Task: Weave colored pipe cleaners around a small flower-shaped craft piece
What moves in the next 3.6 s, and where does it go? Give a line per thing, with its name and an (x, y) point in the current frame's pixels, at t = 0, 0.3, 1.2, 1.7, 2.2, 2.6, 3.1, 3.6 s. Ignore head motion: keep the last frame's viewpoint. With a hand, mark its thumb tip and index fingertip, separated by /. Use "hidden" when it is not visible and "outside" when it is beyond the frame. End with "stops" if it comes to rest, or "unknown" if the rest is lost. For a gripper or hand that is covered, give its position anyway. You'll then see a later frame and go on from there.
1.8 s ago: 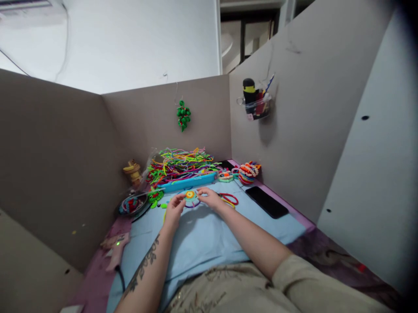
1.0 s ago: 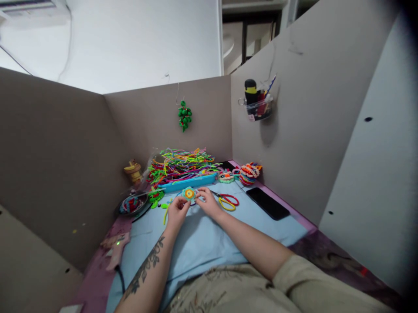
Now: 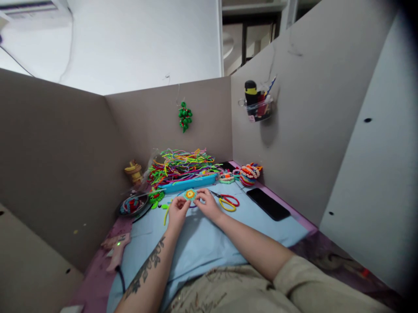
flower-shaped pipe cleaner craft piece: (190, 196) (191, 195) (191, 194) (191, 196) (190, 196) (190, 197) (191, 197) (202, 207)
left hand: (190, 201)/(185, 202) (191, 202)/(186, 198) (190, 202)/(180, 189) (192, 204)/(191, 199) (190, 202)/(189, 199) (191, 203)/(190, 201) (191, 202)/(190, 200) (201, 210)/(202, 207)
right hand: (195, 201)/(195, 202) (196, 199)/(196, 201) (196, 199)/(195, 199) (196, 200)/(196, 202) (195, 202)/(194, 201) (195, 200)/(195, 202) (196, 199)/(196, 203) (202, 184)/(202, 186)

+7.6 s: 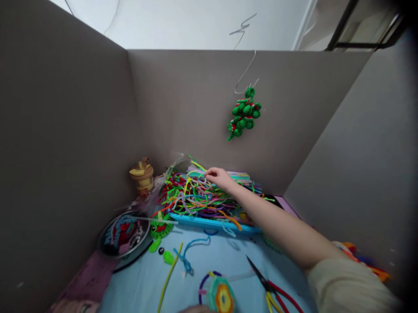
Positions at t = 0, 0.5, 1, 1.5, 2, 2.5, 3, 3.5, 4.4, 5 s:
flower-shaped pipe cleaner craft piece: hidden hidden (219, 296) (181, 268) (176, 290) (110, 302) (201, 306) (206, 297) (217, 305) (218, 300)
lavender pipe cleaner: hidden hidden (185, 153) (196, 246) (200, 268) (134, 254) outside outside outside outside
right hand: (206, 178)/(205, 177) (195, 198)/(193, 200) (184, 170)/(183, 177) (202, 252)/(201, 253) (202, 275)/(197, 270) (223, 217)/(219, 218) outside outside outside outside

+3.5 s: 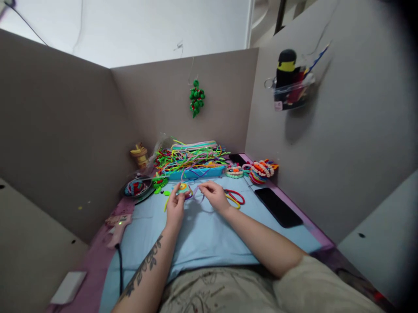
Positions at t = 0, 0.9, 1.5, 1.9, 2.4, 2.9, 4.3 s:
left hand: (184, 193)/(180, 184) (189, 196)/(183, 185) (190, 198)/(178, 186) (190, 198)/(188, 192) (189, 196)/(183, 190) stops
right hand: (202, 188)/(198, 187) (196, 197)/(195, 198) (199, 197)/(195, 199) (198, 198)/(195, 201) (197, 193)/(196, 197) (197, 196)/(195, 198) (193, 197)/(191, 197)

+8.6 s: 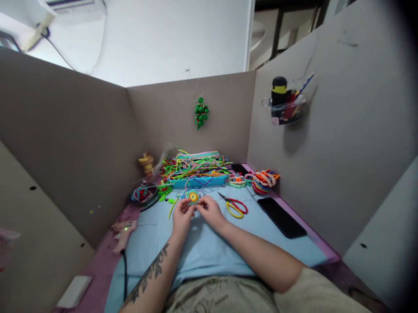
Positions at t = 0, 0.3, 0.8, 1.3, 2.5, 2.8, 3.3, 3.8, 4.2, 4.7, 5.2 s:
lavender pipe cleaner: (196, 206) (196, 206) (197, 206) (202, 201) (199, 201) (197, 202) (196, 206) (196, 206) (198, 201) stops
right hand: (197, 206)/(198, 207) (198, 206)/(197, 207) (200, 204)/(197, 205) (200, 203)/(202, 199) (200, 206)/(194, 206) (199, 206)/(194, 206) (197, 207)/(197, 208) (198, 206)/(197, 208) (200, 203)/(199, 203) (200, 201)/(200, 204) (199, 204)/(200, 207)

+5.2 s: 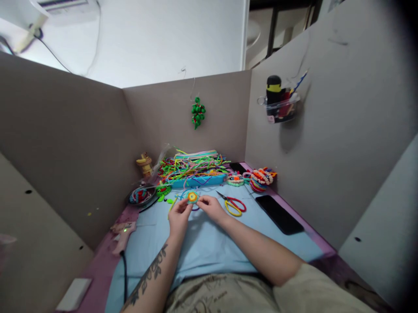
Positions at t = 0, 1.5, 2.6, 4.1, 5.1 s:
flower-shaped pipe cleaner craft piece: (193, 197) (158, 177) (196, 194) (199, 195) (192, 193)
lavender pipe cleaner: (197, 202) (187, 189) (206, 199) (212, 200) (205, 194)
left hand: (193, 204)/(189, 199) (163, 186)/(157, 182) (196, 201)/(194, 196) (198, 204)/(201, 200) (193, 199)/(191, 195)
right hand: (197, 203)/(199, 207) (210, 194)/(206, 195) (199, 201)/(201, 199) (204, 204)/(208, 196) (209, 194)/(209, 192)

